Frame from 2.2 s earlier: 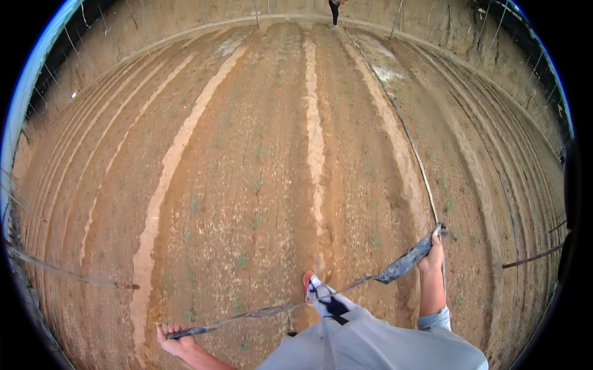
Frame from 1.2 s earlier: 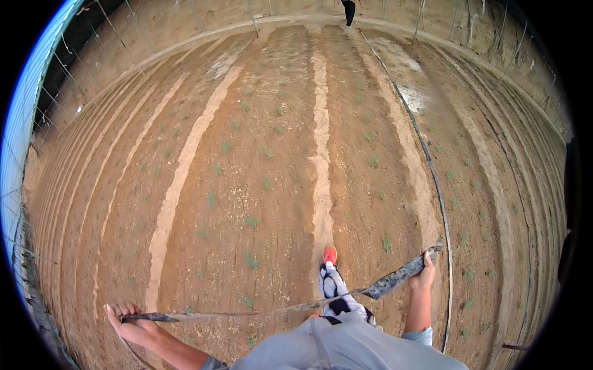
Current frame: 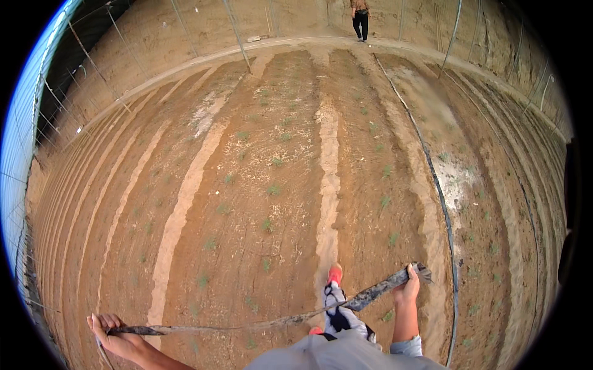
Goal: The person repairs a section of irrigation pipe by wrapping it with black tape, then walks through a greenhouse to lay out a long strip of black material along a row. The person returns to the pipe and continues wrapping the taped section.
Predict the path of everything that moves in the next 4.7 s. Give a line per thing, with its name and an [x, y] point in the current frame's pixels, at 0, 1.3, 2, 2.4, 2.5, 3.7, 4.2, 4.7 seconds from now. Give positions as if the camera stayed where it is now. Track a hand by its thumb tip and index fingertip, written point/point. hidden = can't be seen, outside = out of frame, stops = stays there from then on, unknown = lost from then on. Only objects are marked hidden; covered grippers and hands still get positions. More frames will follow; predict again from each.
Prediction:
long black flat irrigation tape: [359, 301] [317, 64] [322, 38] [315, 31] [315, 30] [299, 28] [287, 38] [285, 30]
left hand: [90, 315]/[97, 321] [242, 46]/[245, 48] [258, 26]/[259, 28] [271, 14]/[273, 16] [272, 10]/[274, 12] [269, 36]/[270, 36] [286, 37]/[286, 39] [286, 30]/[286, 31]
right hand: [409, 264]/[409, 265] [374, 87]/[374, 87] [341, 48]/[340, 49] [345, 47]/[345, 47] [344, 48]/[345, 48] [325, 23]/[323, 24] unknown

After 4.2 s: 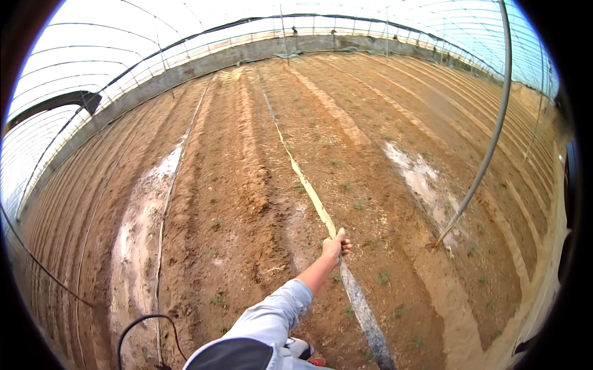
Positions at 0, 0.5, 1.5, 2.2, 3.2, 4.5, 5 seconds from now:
long black flat irrigation tape: [332, 229] [336, 211] [336, 227] [318, 228] [297, 224] [280, 234] [276, 239]
left hand: [340, 232]/[342, 239] [349, 228]/[351, 232] [355, 252]/[366, 257] [348, 301]/[339, 317] [311, 235]/[311, 248] [299, 255]/[300, 263] [285, 260]/[292, 253]

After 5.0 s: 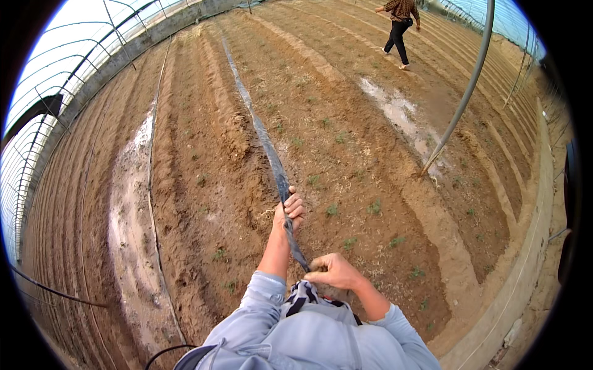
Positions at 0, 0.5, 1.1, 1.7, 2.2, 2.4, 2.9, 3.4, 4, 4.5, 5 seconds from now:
long black flat irrigation tape: [277, 171] [275, 173] [277, 167] [285, 174] [277, 162] [268, 145] [266, 143] [264, 146] [272, 157] stops
left hand: [287, 192]/[293, 185] [296, 187]/[293, 199] [286, 184]/[295, 186] [298, 192]/[295, 192] [298, 202]/[295, 201] [295, 192]/[296, 193] [290, 186]/[291, 190] [292, 189]/[292, 193] [300, 208]/[299, 208] [293, 202]/[299, 206] [293, 203]/[311, 197]
right hand: [312, 273]/[311, 276] [316, 281]/[317, 279] [309, 249]/[311, 252] [315, 255]/[321, 254] [314, 257]/[319, 260] [316, 264]/[322, 263] [330, 277]/[328, 274] [310, 260]/[317, 251] [316, 268]/[324, 256] [320, 276]/[324, 270] [323, 284]/[325, 270]

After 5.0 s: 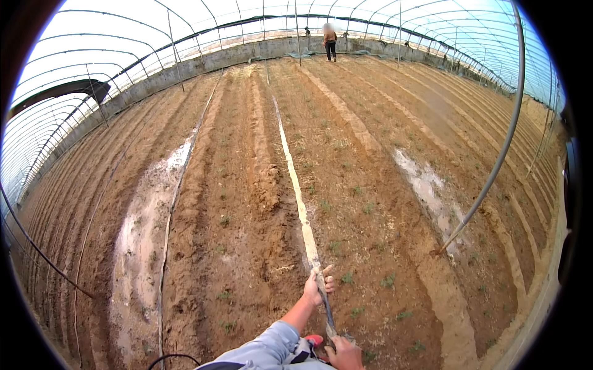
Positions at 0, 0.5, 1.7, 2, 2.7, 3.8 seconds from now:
long black flat irrigation tape: [305, 222] [302, 212] [387, 176] [394, 204] [390, 209] [396, 196]
left hand: [313, 268]/[332, 266] [321, 274]/[316, 281] [437, 242]/[436, 249] [422, 248]/[421, 255] [421, 256]/[418, 261] [426, 213]/[428, 226]
right hand: [327, 348]/[331, 336] [329, 343]/[332, 327] [452, 292]/[455, 292] [431, 289]/[436, 288] [421, 298]/[426, 297] [440, 350]/[428, 354]

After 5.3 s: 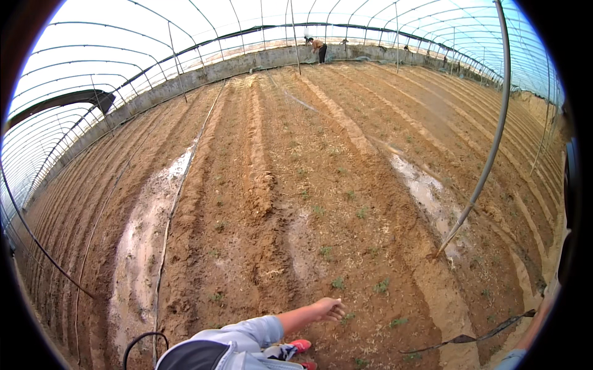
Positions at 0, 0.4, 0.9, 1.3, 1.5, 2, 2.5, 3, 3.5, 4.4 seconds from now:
long black flat irrigation tape: [445, 185] [489, 176] [421, 187] [400, 210] [415, 219] [438, 270] [418, 277] [400, 278] [398, 256] [363, 244]
left hand: [339, 299]/[344, 308] [322, 312]/[327, 321] [328, 317]/[332, 324] [342, 326]/[345, 335] [344, 330]/[346, 338] [324, 331]/[326, 338] [430, 340]/[425, 343] [433, 347]/[437, 346] [446, 347]/[452, 345] [438, 323]/[427, 328]
right hand: [534, 289]/[531, 292] [523, 297]/[521, 302] [527, 293]/[525, 297] [496, 317]/[497, 321] [494, 320]/[496, 322] [479, 332]/[480, 334] [456, 343]/[458, 344] [427, 368]/[430, 366] outside outside

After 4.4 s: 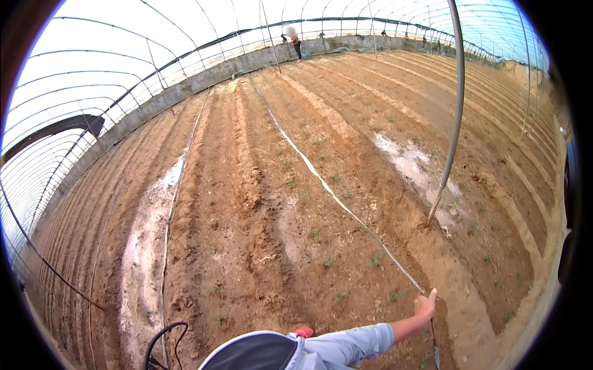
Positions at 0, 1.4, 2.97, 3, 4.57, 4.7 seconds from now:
long black flat irrigation tape: [347, 210] [406, 260] outside outside hidden hidden
left hand: [437, 289]/[428, 296] [442, 316]/[442, 317] [424, 317]/[423, 317] [421, 318]/[422, 319] unknown

